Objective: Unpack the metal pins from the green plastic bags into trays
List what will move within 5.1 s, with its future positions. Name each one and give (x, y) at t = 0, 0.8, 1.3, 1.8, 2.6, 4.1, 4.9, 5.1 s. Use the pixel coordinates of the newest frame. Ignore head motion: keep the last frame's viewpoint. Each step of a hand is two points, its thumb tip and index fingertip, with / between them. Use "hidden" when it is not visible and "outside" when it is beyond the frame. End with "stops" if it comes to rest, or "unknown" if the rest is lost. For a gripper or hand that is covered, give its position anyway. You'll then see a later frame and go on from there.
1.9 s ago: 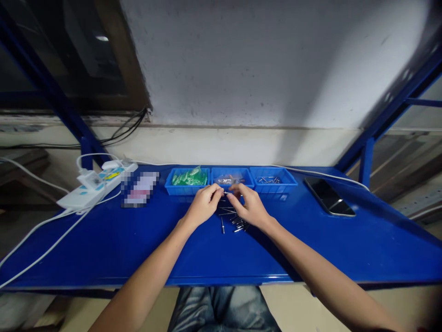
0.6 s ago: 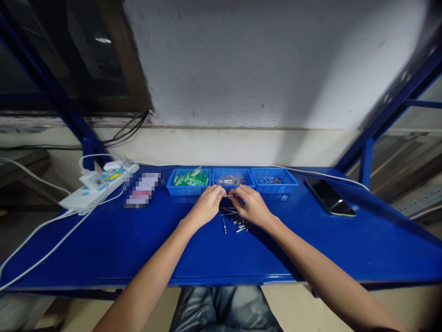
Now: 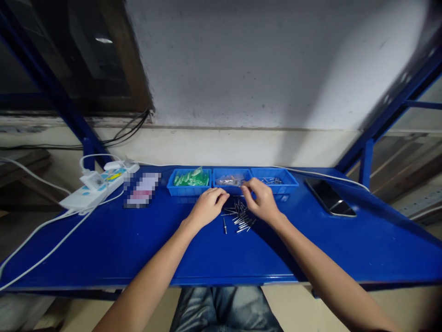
metal pin: hidden hidden (227, 200) (228, 194) (228, 195) (225, 199) (229, 195) (280, 170)
left hand: (227, 195)/(229, 199) (225, 205)/(224, 207) (222, 197)/(225, 201) (224, 192)/(226, 198) (223, 193)/(225, 197) (219, 193)/(223, 199) (225, 194)/(226, 203) (227, 214)/(230, 213)
right hand: (246, 187)/(244, 191) (232, 202)/(228, 200) (231, 202)/(230, 201) (233, 196)/(232, 196) (232, 199)/(231, 197) (230, 201)/(227, 200) (235, 194)/(234, 197) (272, 172)/(271, 178)

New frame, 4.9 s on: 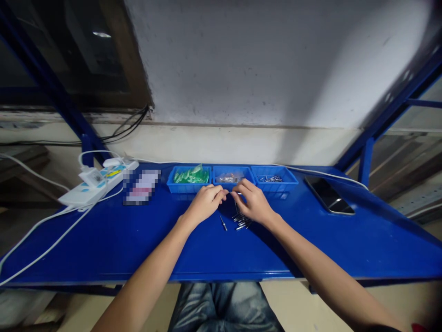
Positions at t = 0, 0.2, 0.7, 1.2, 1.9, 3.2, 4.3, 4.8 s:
metal pin: (229, 193) (280, 167) hidden hidden hidden hidden hidden hidden
metal pin: (223, 222) (223, 222) (227, 205) (228, 192) hidden hidden hidden hidden
left hand: (225, 192)/(225, 200) (226, 211)/(230, 210) (226, 203)/(227, 207) (226, 193)/(226, 192) (230, 208)/(233, 207) (223, 190)/(223, 196) (229, 194)/(229, 192) (230, 191)/(232, 192)
right hand: (235, 192)/(234, 194) (272, 170)/(271, 175) (234, 194)/(233, 190) (233, 193)/(233, 196) (272, 171)/(274, 168) (231, 196)/(231, 197) (236, 197)/(236, 199) (238, 193)/(237, 195)

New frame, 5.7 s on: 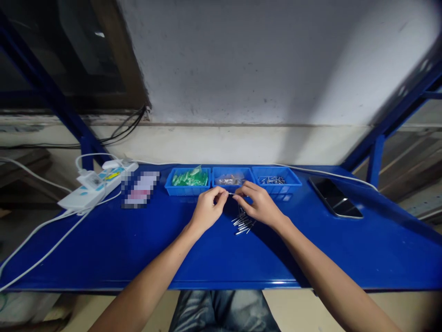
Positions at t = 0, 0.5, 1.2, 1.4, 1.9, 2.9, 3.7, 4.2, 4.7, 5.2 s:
metal pin: hidden hidden (227, 205) (231, 199) (233, 192) (283, 165) hidden hidden hidden hidden
left hand: (227, 193)/(229, 199) (258, 212)/(252, 205) (220, 204)/(223, 206) (226, 198)/(229, 200) (229, 191)/(230, 195) (231, 203)/(234, 200) (225, 193)/(231, 185) (227, 191)/(227, 197) (229, 192)/(228, 198) (234, 208)/(234, 209)
right hand: (236, 196)/(236, 198) (271, 173)/(270, 173) (239, 212)/(236, 206) (237, 205)/(234, 199) (238, 195)/(237, 195) (285, 168)/(284, 176) (235, 200)/(232, 198) (235, 196)/(235, 195) (236, 195)/(236, 198) (271, 174)/(276, 166)

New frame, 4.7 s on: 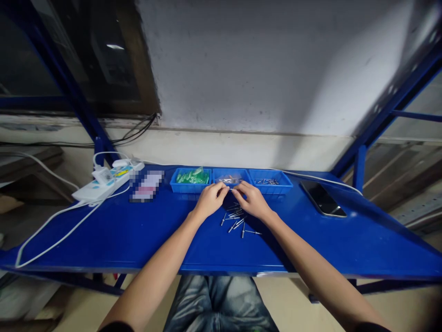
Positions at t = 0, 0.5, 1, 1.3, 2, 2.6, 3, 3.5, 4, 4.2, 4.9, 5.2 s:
metal pin: hidden hidden hidden hidden (226, 201) (232, 191) (236, 190) hidden hidden hidden hidden hidden
metal pin: hidden hidden hidden hidden hidden hidden hidden (235, 196) (234, 190) (240, 188) hidden hidden
left hand: (228, 188)/(227, 194) (232, 205)/(232, 206) (225, 189)/(229, 189) (230, 191)/(231, 194) (224, 200)/(224, 202) (228, 188)/(230, 188) (232, 192)/(234, 194) (229, 196)/(231, 200) (229, 190)/(232, 194) (235, 196)/(235, 198) (224, 189)/(223, 197) (226, 187)/(224, 197)
right hand: (234, 191)/(234, 195) (266, 175)/(270, 168) (236, 196)/(234, 195) (236, 191)/(235, 194) (247, 182)/(247, 179) (235, 192)/(234, 194) (242, 186)/(242, 191) (245, 186)/(244, 185) (237, 190)/(237, 195) (249, 181)/(251, 191) (233, 196)/(232, 195) (234, 195)/(233, 196)

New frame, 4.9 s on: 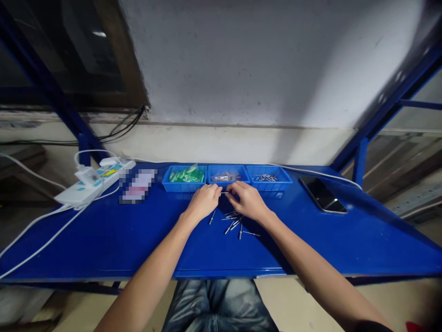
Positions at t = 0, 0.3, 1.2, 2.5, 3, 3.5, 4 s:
metal pin: (212, 218) (212, 218) (217, 205) (229, 185) (230, 185) (238, 177) hidden
left hand: (220, 188)/(220, 196) (221, 186)/(220, 196) (215, 210)/(215, 212) (224, 191)/(224, 198) (225, 190)/(224, 188) (228, 194)/(226, 199) (230, 208)/(229, 206)
right hand: (229, 195)/(228, 194) (231, 194)/(230, 195) (263, 173)/(267, 183) (233, 190)/(231, 193) (233, 190)/(239, 201) (246, 182)/(247, 191) (259, 174)/(261, 174)

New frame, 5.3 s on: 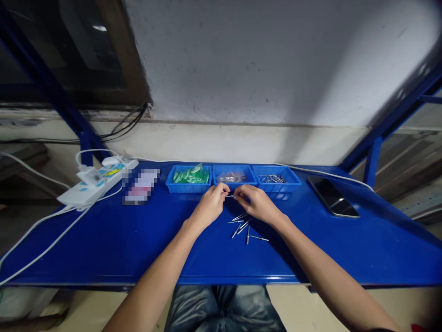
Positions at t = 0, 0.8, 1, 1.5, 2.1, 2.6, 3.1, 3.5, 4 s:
metal pin: hidden hidden hidden hidden (239, 202) (235, 192) (239, 190) hidden hidden
metal pin: hidden hidden hidden hidden (239, 214) (239, 214) (239, 214) (239, 214) (236, 197)
left hand: (224, 193)/(229, 192) (232, 198)/(234, 201) (230, 192)/(234, 192) (230, 189)/(232, 194) (234, 200)/(235, 204) (230, 189)/(231, 186) (235, 191)/(234, 199) (239, 207)/(237, 208) (232, 196)/(234, 200)
right hand: (236, 197)/(234, 197) (244, 189)/(242, 186) (239, 198)/(238, 196) (239, 193)/(239, 192) (272, 170)/(275, 165) (242, 193)/(239, 194) (244, 188)/(244, 193) (272, 171)/(275, 164) (238, 200)/(236, 195)

